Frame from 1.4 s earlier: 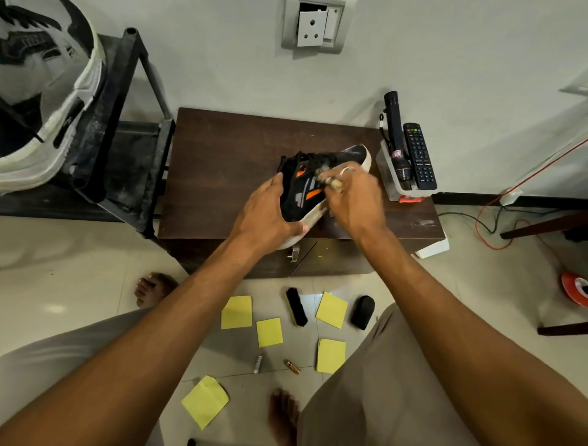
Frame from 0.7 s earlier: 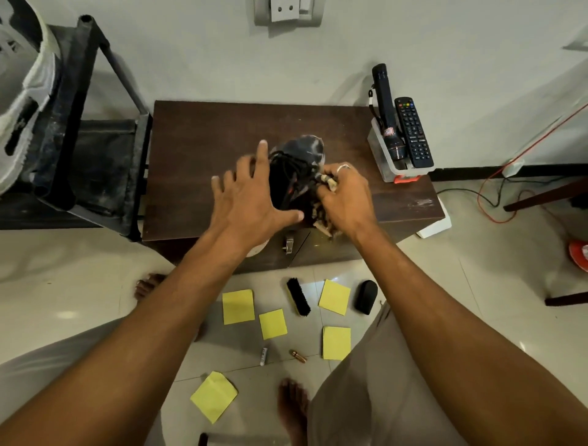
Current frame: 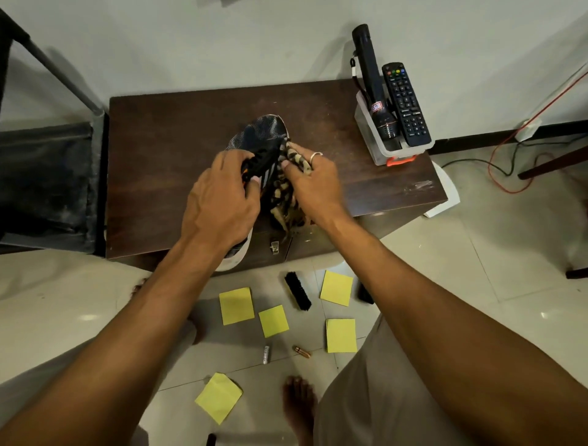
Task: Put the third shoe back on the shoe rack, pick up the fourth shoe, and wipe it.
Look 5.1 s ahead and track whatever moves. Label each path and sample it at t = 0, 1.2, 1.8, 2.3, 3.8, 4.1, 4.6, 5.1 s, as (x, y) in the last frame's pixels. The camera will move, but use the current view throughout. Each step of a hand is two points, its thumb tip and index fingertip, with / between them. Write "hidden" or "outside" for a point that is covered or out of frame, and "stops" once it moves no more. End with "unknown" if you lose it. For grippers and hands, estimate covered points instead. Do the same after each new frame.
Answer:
black sneaker with orange and grey stripes: (253, 179) (259, 175) (255, 175) (250, 178) (241, 179) stops
beige and black patterned cloth: (288, 184) (301, 167) (305, 135) (292, 147) (296, 165) (275, 153) (268, 151) (265, 148)
left hand: (256, 175)/(251, 156) (274, 190)/(276, 170) (276, 189)/(277, 169) (277, 190)/(279, 170) (278, 188)/(279, 170) (274, 188)/(275, 175) stops
right hand: (286, 162)/(284, 146) (298, 159)/(300, 166) (307, 137)/(302, 134) (298, 147)/(291, 153) (283, 157)/(261, 156) (272, 155)/(252, 152) (269, 157)/(245, 156) (269, 153)/(246, 150)

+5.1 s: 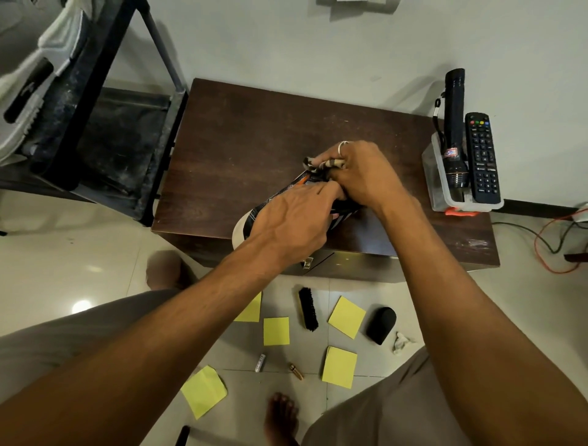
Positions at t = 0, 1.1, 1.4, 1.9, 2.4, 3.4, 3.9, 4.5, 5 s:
black sneaker with orange and grey stripes: (298, 191) (305, 194) (305, 192) (309, 195) (307, 193) (310, 192) (310, 193) (311, 193) (305, 198)
beige and black patterned cloth: (331, 166) (354, 157) (356, 155) (392, 202) (358, 181) (384, 210) (379, 190) (363, 168) (340, 172)
right hand: (333, 171)/(311, 163) (371, 161)/(362, 167) (366, 161)/(350, 152) (392, 187)/(389, 193) (364, 181)/(361, 182) (386, 190)/(378, 192) (386, 175)/(379, 170) (370, 173)/(363, 176) (349, 179)/(323, 170)

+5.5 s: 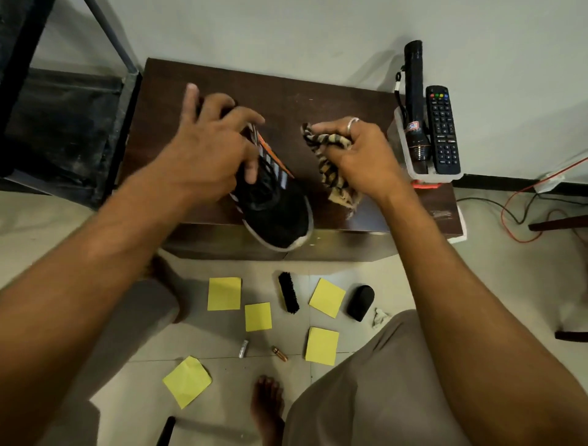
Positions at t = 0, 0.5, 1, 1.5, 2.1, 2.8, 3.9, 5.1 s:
black sneaker with orange and grey stripes: (262, 179) (246, 167) (246, 170) (247, 169) (246, 168) stops
beige and black patterned cloth: (333, 166) (280, 182) (262, 143) (262, 140) (270, 173) (259, 143) (272, 117) (263, 134)
left hand: (228, 180)/(248, 177) (235, 155)/(228, 126) stops
right hand: (325, 147)/(311, 128) (277, 186)/(263, 182) (267, 140)/(252, 127) (267, 140)/(251, 125) (274, 177)/(257, 163) (271, 150)/(252, 138) (266, 119)/(262, 111) (257, 109)/(262, 114)

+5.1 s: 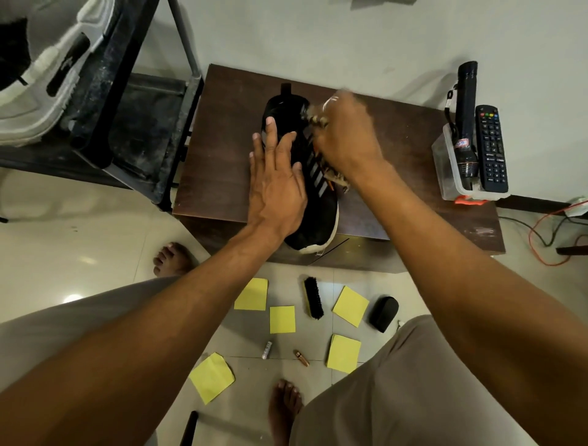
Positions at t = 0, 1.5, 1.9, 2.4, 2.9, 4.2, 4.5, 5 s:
black sneaker with orange and grey stripes: (301, 170) (302, 170) (302, 171) (304, 170) (289, 182) stops
beige and black patterned cloth: (322, 143) (318, 228) (317, 226) (327, 219) (351, 211) (319, 164) (317, 163) (325, 184)
left hand: (294, 163)/(288, 132) (291, 161)/(290, 134) (291, 163)/(290, 133) (295, 165)/(293, 133) (274, 166)/(288, 134) (285, 178)/(284, 144) stops
right hand: (320, 119)/(322, 123) (313, 231)/(294, 226) (318, 227)/(295, 224) (331, 222)/(310, 215) (345, 192)/(344, 168) (326, 166)/(317, 151) (323, 167)/(312, 154) (321, 160)/(312, 161)

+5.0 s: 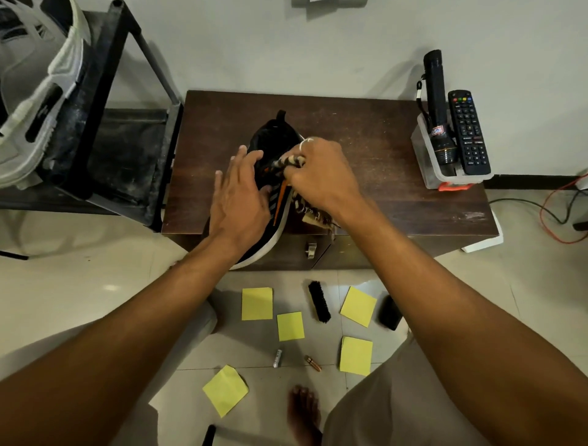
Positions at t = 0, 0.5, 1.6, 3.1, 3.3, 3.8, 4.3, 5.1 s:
black sneaker with orange and grey stripes: (265, 193) (261, 196) (261, 194) (262, 194) (260, 188) (228, 170) stops
beige and black patterned cloth: (300, 189) (308, 173) (308, 192) (273, 230) (325, 183) (312, 180) (307, 184) (301, 181)
left hand: (262, 189)/(258, 154) (277, 159)/(270, 159) (275, 157)/(268, 162) (271, 157)/(269, 160) (267, 153)/(271, 149) (293, 181)/(285, 119) (291, 179)/(282, 119) (287, 188)/(284, 119)
right hand: (292, 166)/(284, 168) (305, 160)/(297, 155) (298, 178)/(298, 186) (280, 228)/(268, 227) (305, 169)/(297, 160) (309, 152)/(307, 140) (309, 162)/(308, 150) (296, 178)/(297, 169)

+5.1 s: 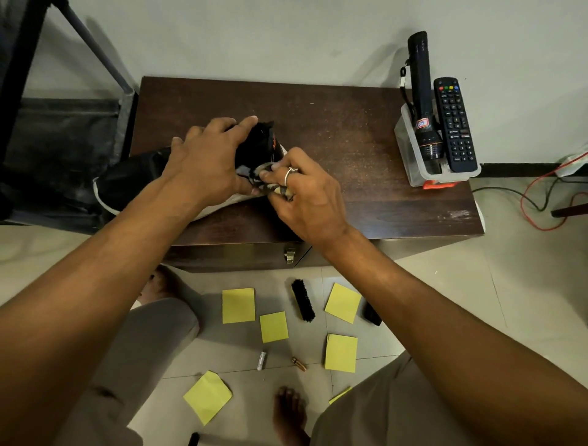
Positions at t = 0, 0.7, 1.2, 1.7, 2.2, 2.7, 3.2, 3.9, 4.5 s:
black sneaker with orange and grey stripes: (188, 175) (189, 170) (201, 141) (208, 130) (208, 134) (205, 134) (202, 133) stops
beige and black patterned cloth: (274, 184) (305, 183) (308, 184) (284, 207) (290, 208) (284, 199) (280, 196) (259, 174) (262, 187)
left hand: (259, 191)/(253, 112) (258, 188)/(255, 114) (223, 174)/(263, 123) (250, 195)/(267, 130) (250, 197)/(265, 130) (250, 197)/(266, 129) (253, 200)/(265, 130) (254, 204)/(265, 128) (251, 206)/(265, 129)
right hand: (267, 181)/(269, 170) (303, 157)/(292, 153) (306, 161)/(294, 157) (281, 182)/(276, 175) (289, 178)/(283, 181) (287, 174)/(273, 177) (279, 170)/(269, 177) (259, 175)/(255, 154) (261, 186)/(253, 175)

